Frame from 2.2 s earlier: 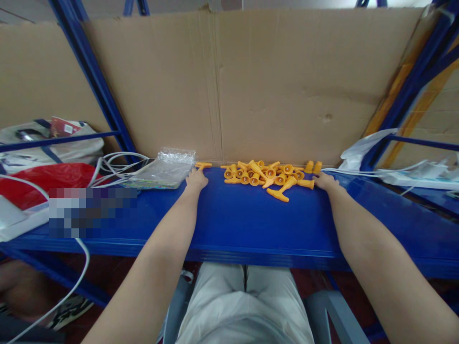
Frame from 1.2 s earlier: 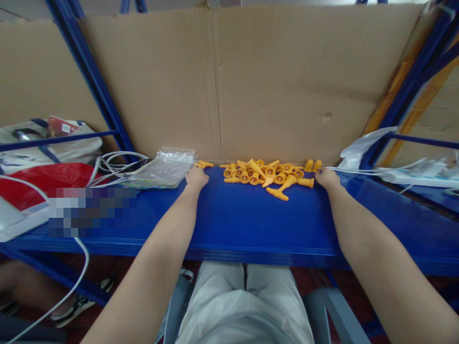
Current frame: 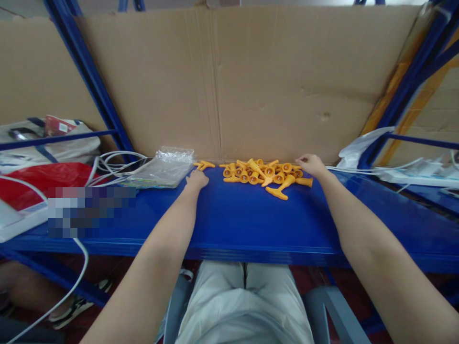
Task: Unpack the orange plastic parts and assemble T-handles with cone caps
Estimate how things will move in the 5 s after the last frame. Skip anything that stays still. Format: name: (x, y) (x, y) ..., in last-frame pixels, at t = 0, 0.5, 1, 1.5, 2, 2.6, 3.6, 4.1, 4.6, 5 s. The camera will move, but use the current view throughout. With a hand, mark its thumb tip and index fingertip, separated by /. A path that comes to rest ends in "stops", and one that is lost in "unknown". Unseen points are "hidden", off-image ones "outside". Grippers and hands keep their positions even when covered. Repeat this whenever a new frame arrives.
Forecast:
orange cone cap: (287, 167) (284, 166) (283, 166) (281, 157) (256, 152) (253, 160) stops
orange T-handle corkscrew: hidden hidden hidden (270, 159) (244, 153) (241, 162) (239, 168) (237, 176) (234, 180) (234, 181)
left hand: (204, 179)/(203, 171) (205, 176)/(206, 168) (211, 169)/(217, 165) (222, 164)/(229, 157) (242, 163)/(247, 152) (239, 164)/(243, 164) (245, 167)/(245, 171) stops
right hand: (297, 161)/(294, 162) (278, 169)/(281, 165) (283, 166)/(279, 164) (287, 155)/(281, 154) (260, 147)/(259, 148) (253, 153)/(257, 161) (261, 159)/(250, 157) (261, 157)/(251, 157) (261, 158)/(251, 158) (258, 163)/(250, 159)

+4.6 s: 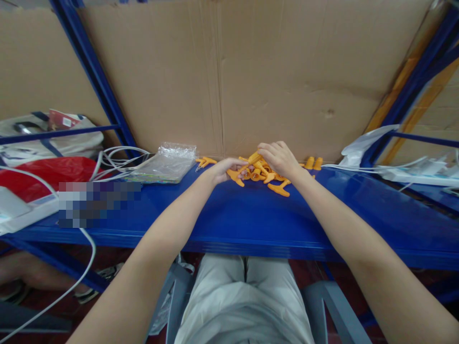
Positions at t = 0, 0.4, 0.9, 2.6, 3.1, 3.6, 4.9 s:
orange cone cap: (255, 158) (255, 159) hidden (331, 166) (329, 165) stops
orange T-handle corkscrew: (237, 176) (236, 177) (234, 178) (232, 176) (229, 169) (216, 158) (210, 161)
left hand: (249, 164)/(252, 168) (249, 165)/(249, 170) (251, 169)/(244, 173) (246, 165)/(244, 168) (240, 158)/(237, 162) (220, 151)/(222, 148) (213, 168)/(213, 166)
right hand: (264, 154)/(254, 154) (260, 159)/(252, 155) (252, 166)/(245, 164) (324, 172)/(325, 171) (319, 173)/(320, 169) stops

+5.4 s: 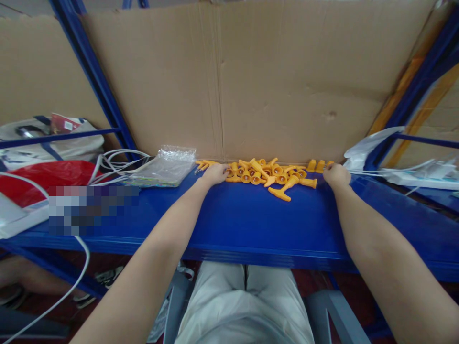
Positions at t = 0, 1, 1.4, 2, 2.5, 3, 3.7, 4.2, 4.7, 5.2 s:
orange cone cap: (228, 172) (252, 154) (251, 157) (254, 156) (255, 157) (253, 159) (285, 142) (314, 170) stops
orange T-handle corkscrew: (231, 165) (234, 155) (236, 149) (232, 148) (237, 156) (242, 163) (227, 163) (220, 166) (222, 159) (220, 165)
left hand: (226, 172)/(230, 169) (245, 151)/(245, 154) (250, 154)/(250, 156) (241, 158)/(246, 157) (244, 161)/(247, 161) (249, 164)/(249, 168) (235, 155)/(235, 161) (224, 160)/(222, 157) (221, 165)/(224, 160) (221, 174)/(221, 167)
right hand: (327, 169)/(325, 170) (249, 137)/(245, 151) (244, 146)/(243, 152) (251, 155)/(255, 154) (256, 160)/(253, 156) (259, 158)/(251, 158) (285, 144)/(283, 141) (313, 168)/(317, 169) (313, 175)/(314, 176) (314, 176)/(312, 177)

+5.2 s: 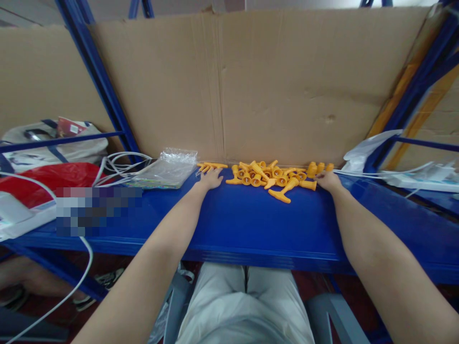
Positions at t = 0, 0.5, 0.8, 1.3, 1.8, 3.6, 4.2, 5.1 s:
orange cone cap: (246, 181) (246, 181) (246, 181) (246, 181) (246, 181) hidden (258, 158) (260, 164)
orange T-handle corkscrew: (233, 182) (233, 182) (233, 182) (233, 182) (233, 182) hidden (233, 155) (233, 160)
right hand: (314, 179)/(312, 179) (314, 179)/(312, 180) (313, 179)/(311, 179) (314, 179)/(312, 180) (314, 178)/(313, 179) (316, 159)/(310, 158) (264, 148)/(260, 152) (264, 167)/(257, 159)

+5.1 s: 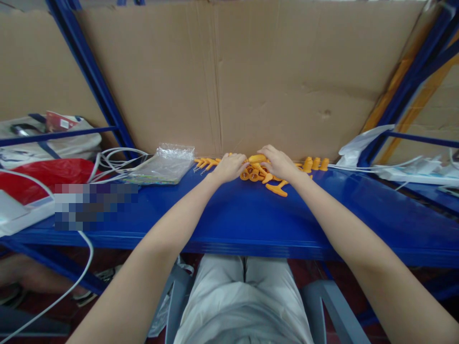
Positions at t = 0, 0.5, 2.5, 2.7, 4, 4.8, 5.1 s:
orange cone cap: (257, 159) (254, 160) (324, 167) (323, 167) (317, 166) stops
orange T-handle corkscrew: (231, 155) (232, 155) (228, 162) (228, 161) (225, 162) stops
left hand: (246, 163)/(244, 164) (247, 165)/(244, 166) (226, 162)/(229, 161) (227, 161)/(229, 160) (222, 173)/(224, 169) stops
right hand: (261, 162)/(254, 154) (255, 165)/(250, 159) (320, 168)/(322, 165) (319, 172)/(321, 169) (317, 171)/(314, 169) (308, 166)/(305, 168) (298, 171)/(294, 169)

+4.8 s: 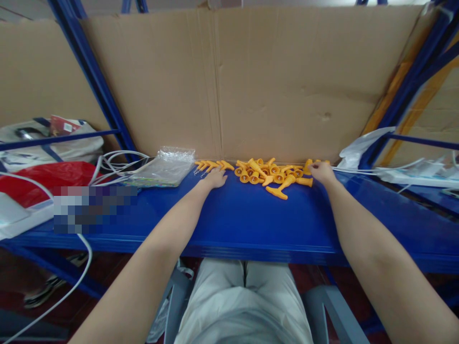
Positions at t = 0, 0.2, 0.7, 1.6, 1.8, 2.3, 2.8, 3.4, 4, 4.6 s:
orange cone cap: (298, 172) (298, 172) (299, 172) (294, 144) (271, 149) (258, 161) (256, 159) (257, 161) stops
orange T-handle corkscrew: hidden hidden hidden (276, 136) (255, 149) (247, 163) (246, 160) (246, 162) (248, 164) (249, 163)
left hand: (226, 175)/(225, 171) (226, 175)/(225, 171) (226, 175)/(225, 173) (235, 157)/(242, 143) (245, 160)/(254, 146) (247, 166)/(248, 167) (244, 162)/(246, 163) (244, 164)/(247, 164) (248, 167)/(249, 167) (249, 167)/(247, 168)
right hand: (309, 169)/(306, 171) (299, 173)/(295, 171) (302, 172)/(296, 167) (296, 143)/(295, 140) (272, 148)/(273, 146) (260, 156)/(259, 155) (257, 152)/(260, 159) (260, 164)/(259, 157) (255, 165)/(254, 163) (258, 167)/(254, 162)

